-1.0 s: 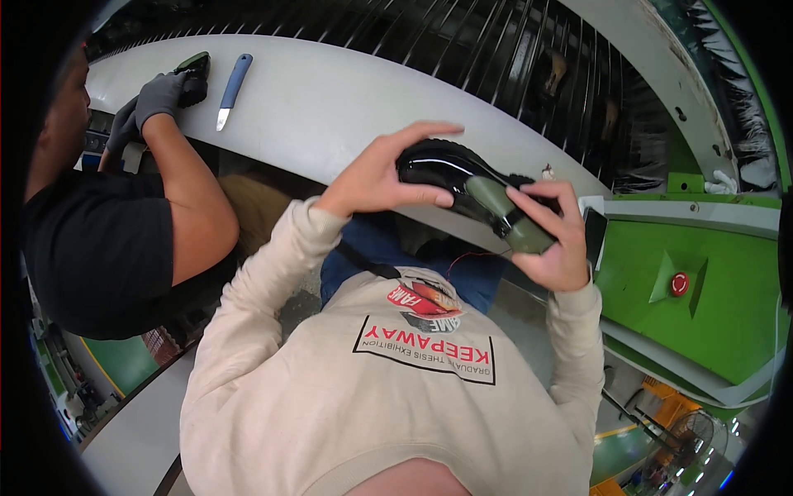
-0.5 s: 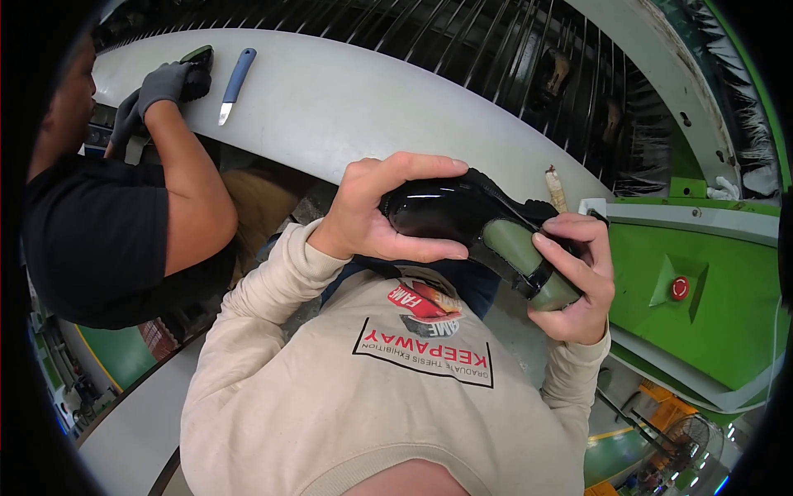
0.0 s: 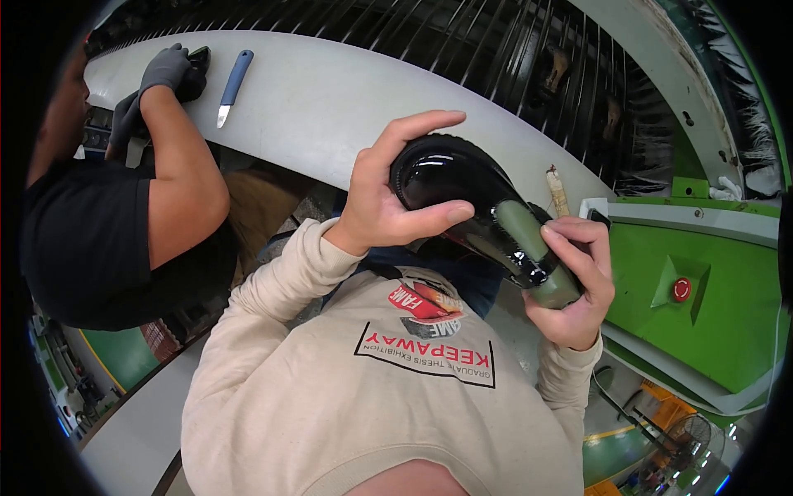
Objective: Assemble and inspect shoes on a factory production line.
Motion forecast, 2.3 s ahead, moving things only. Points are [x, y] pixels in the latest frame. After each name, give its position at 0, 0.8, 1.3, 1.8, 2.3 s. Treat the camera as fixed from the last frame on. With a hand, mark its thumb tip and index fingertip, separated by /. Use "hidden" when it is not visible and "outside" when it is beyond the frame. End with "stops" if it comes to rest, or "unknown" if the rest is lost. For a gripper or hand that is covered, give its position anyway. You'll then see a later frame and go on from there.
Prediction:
glossy black shoe on a green last: [483, 217] [494, 211] [555, 205] [541, 168] [544, 190]
left hand: [468, 213]/[458, 124] [482, 166]/[487, 126] [515, 205]/[528, 118] [520, 193]/[531, 112] [521, 237]/[532, 148]
right hand: [531, 291]/[537, 233] [524, 286]/[539, 218] [570, 192]/[584, 159] [652, 179]/[583, 95] [622, 179]/[567, 128]

